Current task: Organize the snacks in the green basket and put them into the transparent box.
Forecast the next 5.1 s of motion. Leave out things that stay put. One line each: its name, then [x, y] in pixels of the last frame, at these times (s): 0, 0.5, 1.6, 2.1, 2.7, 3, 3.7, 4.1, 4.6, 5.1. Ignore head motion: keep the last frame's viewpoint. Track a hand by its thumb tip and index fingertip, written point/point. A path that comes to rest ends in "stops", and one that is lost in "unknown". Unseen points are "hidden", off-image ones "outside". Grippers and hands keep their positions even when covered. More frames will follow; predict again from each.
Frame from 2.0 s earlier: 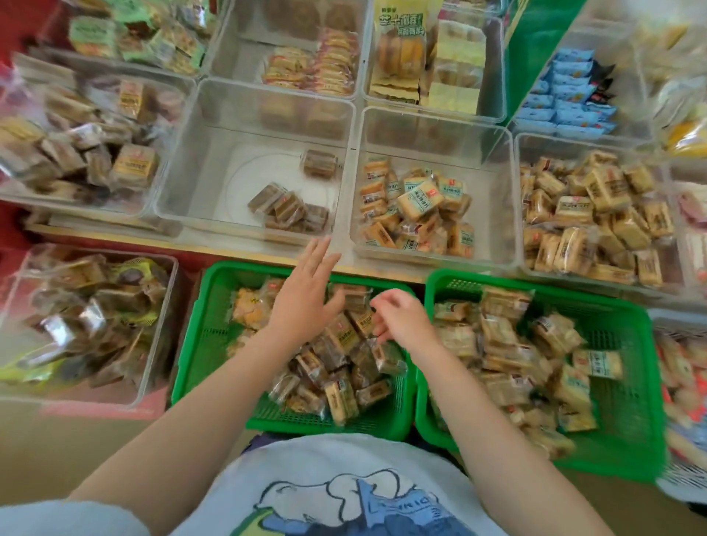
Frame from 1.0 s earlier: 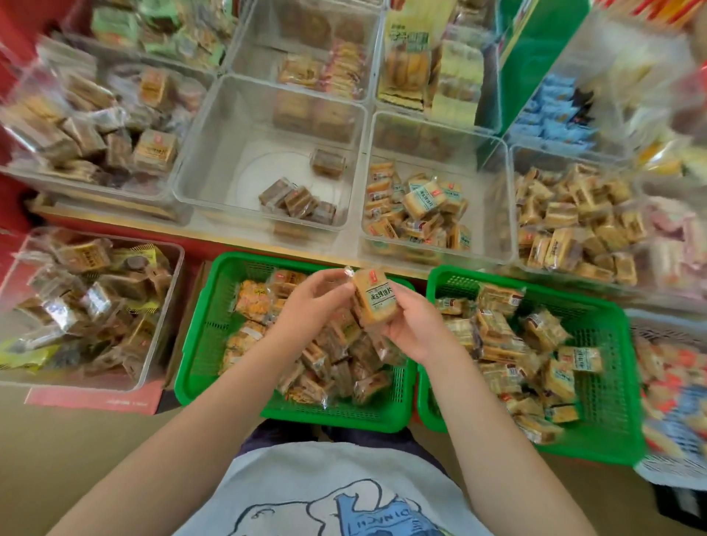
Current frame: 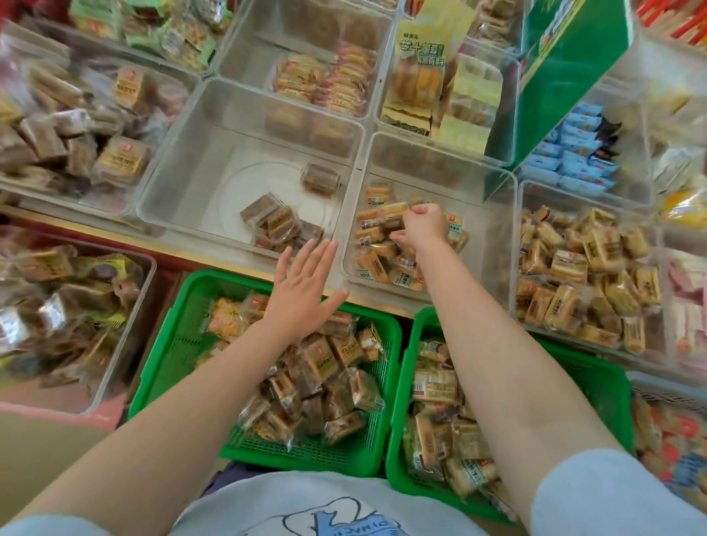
brown cake packet: [317, 359] [317, 359] [278, 228] [287, 214] [287, 214] [287, 214] [287, 214] [287, 214] hidden hidden
brown cake packet: [339, 324] [339, 324] [339, 324] [339, 324] [326, 320] [320, 323] [285, 281] [280, 198] [275, 205] [275, 205]
left hand: [345, 285]/[331, 239] [301, 364]/[293, 327] [258, 252]/[242, 215] [265, 249]/[264, 231] [243, 356]/[250, 323] [246, 357]/[254, 323] [273, 262]/[273, 242] [236, 285]/[225, 228] [206, 284]/[199, 225] [209, 284]/[203, 223]
right hand: [408, 214]/[411, 210] [338, 353]/[340, 347] [313, 257]/[323, 243] [323, 287]/[324, 262] [327, 336]/[342, 316] [321, 335]/[332, 322] [278, 310]/[291, 287] [285, 212]/[291, 212] [268, 308]/[266, 301] [247, 326]/[271, 300]

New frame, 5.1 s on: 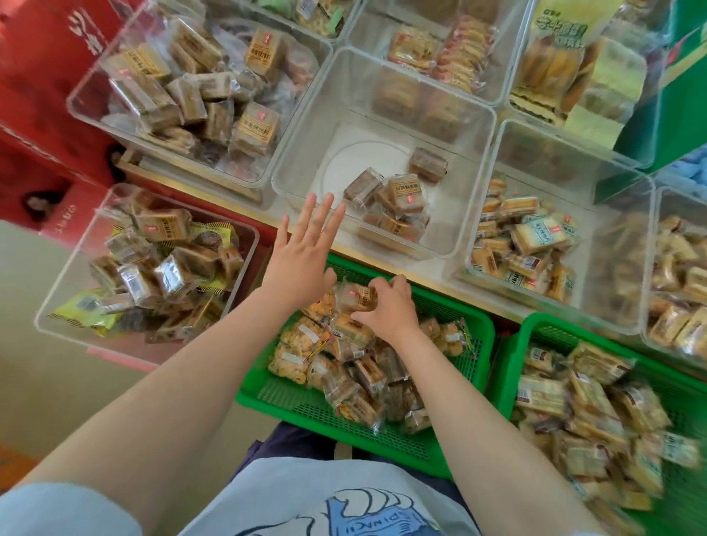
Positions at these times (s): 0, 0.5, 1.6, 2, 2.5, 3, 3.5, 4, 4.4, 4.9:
brown cake packet: [356, 296] [412, 187] [367, 180] stops
teal-label cake packet: [351, 328] [351, 328] [421, 304] [539, 242] [495, 233] stops
brown cake packet: hidden hidden hidden [446, 347] [428, 335] [413, 324] [404, 208] [405, 229] stops
brown cake packet: hidden hidden [385, 316] [385, 316] [385, 316] [385, 316] [385, 316] [382, 316] [382, 311] [444, 232]
left hand: [328, 265]/[335, 203] [330, 266]/[335, 203] [368, 267]/[364, 208] [414, 300]/[420, 237] [373, 280]/[391, 225] [367, 283]/[384, 223] [364, 285]/[383, 224] stops
right hand: [351, 311]/[371, 286] [403, 211]/[425, 176] [437, 308]/[411, 301] [530, 259]/[523, 257] [430, 312]/[426, 306] [399, 330]/[430, 315] [402, 217]/[419, 213] [389, 319]/[396, 311] [378, 319]/[386, 320] [450, 250]/[458, 241]

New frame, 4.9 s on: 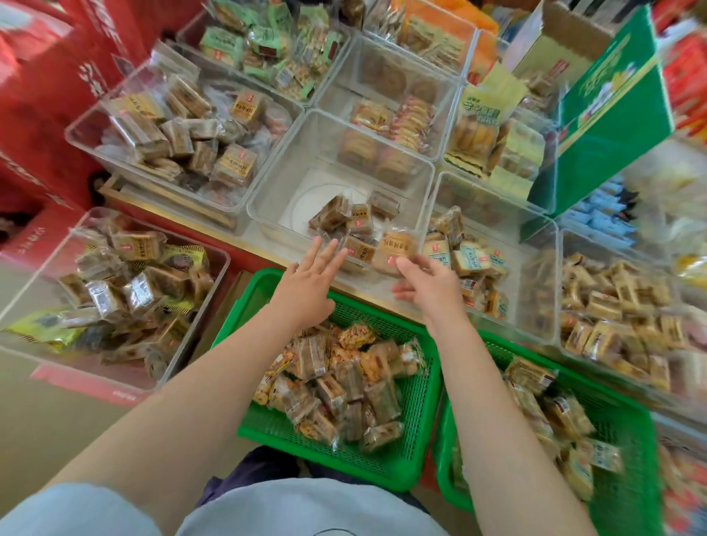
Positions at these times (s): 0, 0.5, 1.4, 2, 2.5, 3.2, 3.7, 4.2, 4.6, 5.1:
brown cake packet: [392, 251] [374, 225] [374, 225] [374, 225] [374, 225] [374, 225] hidden hidden hidden hidden
brown cake packet: [382, 400] [382, 400] [379, 356] [338, 226] [318, 224] [292, 223] stops
brown cake packet: hidden hidden hidden [354, 374] [353, 345] [350, 298] [348, 208] [325, 213] stops
brown cake packet: [310, 357] [310, 357] [310, 357] [310, 357] [310, 357] [310, 357] [310, 357] [310, 357] [316, 344] [339, 230]
left hand: [323, 297]/[343, 244] [329, 305]/[338, 259] [363, 373]/[374, 325] [339, 234]/[335, 211] [305, 281]/[307, 230] [304, 284]/[308, 228] [304, 285]/[307, 230] [286, 278]/[293, 225] stops
right hand: [397, 263]/[404, 258] [402, 301]/[396, 297] [393, 324]/[379, 346] [368, 288]/[378, 259] [342, 350]/[345, 337] [368, 288]/[361, 293] [355, 237]/[349, 212] [323, 302]/[322, 307] [303, 343]/[337, 327] [354, 226]/[327, 228]

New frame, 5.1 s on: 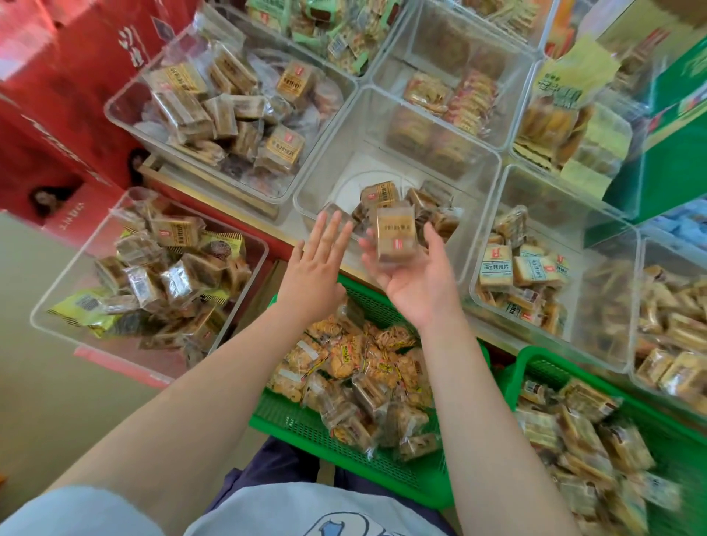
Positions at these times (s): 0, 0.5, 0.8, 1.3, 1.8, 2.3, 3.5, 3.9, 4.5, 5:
brown cake packet: [395, 232] [362, 207] hidden hidden hidden hidden hidden hidden hidden hidden
brown cake packet: [351, 315] [351, 315] [350, 310] [353, 319] [411, 228] [402, 191] stops
brown cake packet: hidden hidden hidden [370, 394] [370, 394] [370, 394] [404, 224] stops
left hand: [332, 284]/[342, 220] [330, 280]/[343, 221] [331, 279]/[343, 223] [338, 276]/[344, 222] [345, 275]/[345, 221] [343, 311]/[350, 274] [394, 240]/[388, 222] [386, 337]/[393, 337] [402, 374]/[399, 372] [442, 381]/[428, 355]
right hand: [415, 230]/[382, 229] [407, 277]/[398, 268] [345, 323]/[352, 299] [354, 314]/[347, 316] [421, 227]/[409, 221] [379, 342]/[374, 345] [432, 303]/[440, 269] [444, 368]/[446, 358] [420, 367]/[440, 350] [443, 352]/[428, 361]

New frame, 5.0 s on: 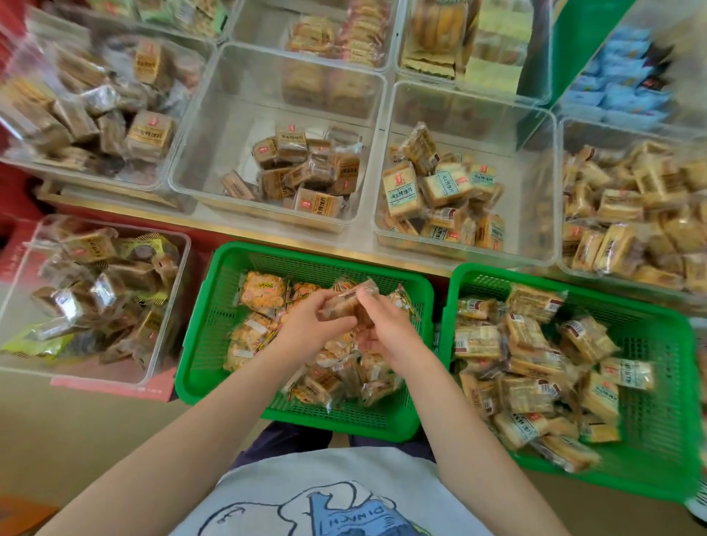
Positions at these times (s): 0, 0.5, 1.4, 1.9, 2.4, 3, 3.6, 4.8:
brown cake packet: [349, 302] [300, 159] [273, 187] stops
orange cracker packet: [401, 301] [397, 302] [389, 304] [360, 288] [380, 297] [386, 317] stops
brown cake packet: hidden [283, 373] [283, 373] [283, 373] [283, 373] [287, 368] [259, 318] [203, 161]
brown cake packet: hidden hidden hidden [316, 382] [316, 382] [316, 382] [309, 376] [289, 378]
left hand: [356, 319]/[345, 298] [290, 175]/[283, 161] [311, 323]/[318, 317] [343, 302]/[342, 288] [317, 296]/[320, 292] [297, 396]/[292, 354] [236, 307]/[247, 318] [229, 295]/[243, 271]
right hand: [357, 291]/[350, 304] [362, 242]/[368, 208] [385, 305]/[390, 309] [390, 280]/[367, 297] [373, 293]/[386, 296] [313, 404]/[326, 368] [320, 391]/[327, 379] [296, 314]/[300, 313]

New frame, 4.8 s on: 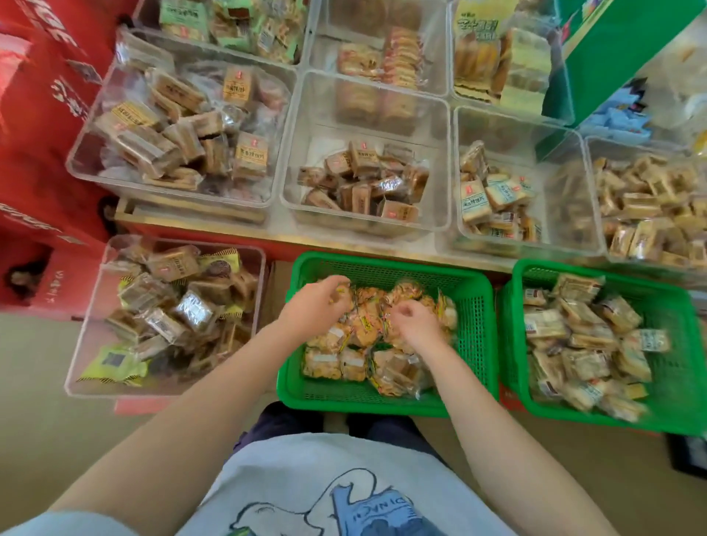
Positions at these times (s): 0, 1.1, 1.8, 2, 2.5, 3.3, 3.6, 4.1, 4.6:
brown cake packet: [395, 370] [344, 188] [335, 186] stops
brown cake packet: hidden hidden hidden [447, 368] [444, 348] [353, 163] [317, 148] stops
brown cake packet: hidden [424, 369] [424, 369] [424, 369] [424, 369] [424, 369] [424, 369] [419, 359] [425, 296]
left hand: [345, 298]/[347, 277] [332, 190]/[320, 182] [407, 296]/[412, 301] [413, 332]/[411, 339] [427, 330]/[428, 328] [360, 180]/[359, 193] [368, 280]/[371, 286] [389, 334]/[389, 341] [417, 288]/[410, 283]
right hand: [395, 312]/[393, 311] [389, 251]/[401, 207] [437, 305]/[437, 297] [451, 379]/[459, 367] [457, 350]/[461, 345] [407, 244]/[408, 216] [442, 279]/[437, 276] [409, 371]/[432, 355] [439, 291]/[410, 297]

